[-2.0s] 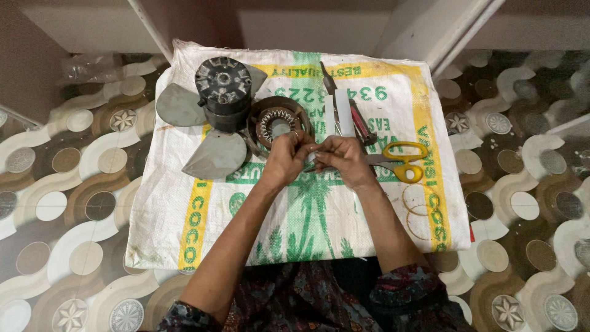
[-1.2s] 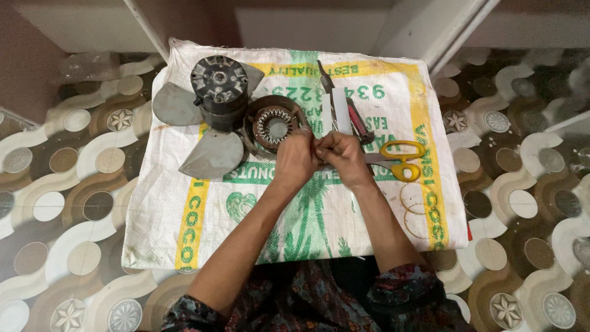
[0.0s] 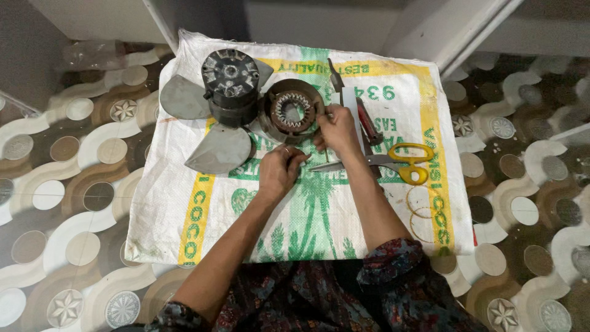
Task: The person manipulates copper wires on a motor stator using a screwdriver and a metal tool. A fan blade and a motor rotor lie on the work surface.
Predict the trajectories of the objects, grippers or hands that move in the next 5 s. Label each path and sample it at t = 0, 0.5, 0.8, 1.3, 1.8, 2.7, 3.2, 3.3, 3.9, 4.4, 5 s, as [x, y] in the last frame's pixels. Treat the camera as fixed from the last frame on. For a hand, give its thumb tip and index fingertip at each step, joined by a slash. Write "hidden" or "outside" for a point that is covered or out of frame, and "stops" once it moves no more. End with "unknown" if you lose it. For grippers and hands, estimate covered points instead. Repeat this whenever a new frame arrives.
yellow-handled scissors: [388, 161] [391, 165] [406, 156] [395, 164] [398, 177] [393, 163] [394, 160] [394, 161] [391, 160] [393, 162] [390, 165]
left hand: [303, 156]/[302, 154] [301, 170]/[301, 156] [300, 190]/[300, 166] [302, 187]/[307, 163] [304, 185]/[306, 164] [303, 188]/[306, 167] [305, 189]/[306, 168] [305, 189]/[307, 168] [305, 188]/[306, 169] [306, 181]/[303, 167] [304, 180]/[288, 139]
right hand: [316, 113]/[315, 113] [330, 172]/[328, 164] [339, 156]/[332, 155] [327, 158]/[326, 161] [334, 161]/[327, 163] [327, 161]/[327, 160] [339, 163]/[326, 159] [339, 162]/[327, 162] [324, 160]/[325, 158] [329, 158]/[325, 159] [327, 161]/[325, 166]

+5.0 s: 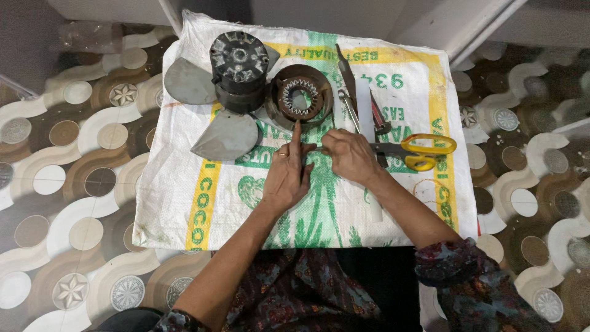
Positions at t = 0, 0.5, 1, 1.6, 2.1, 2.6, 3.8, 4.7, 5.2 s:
yellow-handled scissors: [398, 150] [396, 147] [396, 134] [400, 130] stops
left hand: [311, 165]/[295, 122] [310, 164]/[296, 121] [297, 160]/[288, 124] [311, 139]/[313, 145] [315, 143]/[317, 142] [314, 141]/[316, 143] [319, 147]/[317, 149] [321, 149]/[315, 153] [314, 151]/[311, 147]
right hand: [333, 146]/[331, 151] [333, 148]/[334, 151] [319, 151]/[318, 142] [321, 146]/[324, 144] [323, 144]/[320, 143] [323, 144]/[322, 144] [324, 149]/[325, 148] [324, 152]/[324, 149] [325, 144]/[324, 148]

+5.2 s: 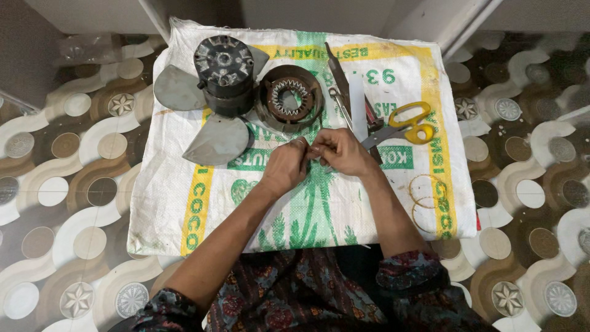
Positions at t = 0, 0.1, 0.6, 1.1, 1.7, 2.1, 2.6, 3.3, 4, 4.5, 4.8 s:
yellow-handled scissors: [388, 132] [388, 132] [388, 132] [388, 132] [388, 132] [388, 132] [388, 132] [389, 134] [401, 138] [395, 150] [393, 148]
left hand: [304, 155]/[302, 151] [304, 155]/[301, 151] [309, 146]/[310, 146] [301, 146]/[301, 148] [311, 141]/[309, 146] [305, 144]/[304, 146] [305, 145]/[303, 144] [304, 148]/[301, 144] [311, 151]/[306, 149] [300, 178]/[301, 169] [302, 181]/[306, 162]
right hand: [315, 148]/[314, 152] [315, 148]/[315, 152] [314, 136]/[314, 138] [311, 151]/[312, 150] [313, 148]/[315, 148] [317, 152]/[317, 151] [315, 152]/[315, 152] [344, 182]/[344, 170] [335, 151]/[335, 146] [327, 155]/[328, 157] [327, 154]/[327, 158]

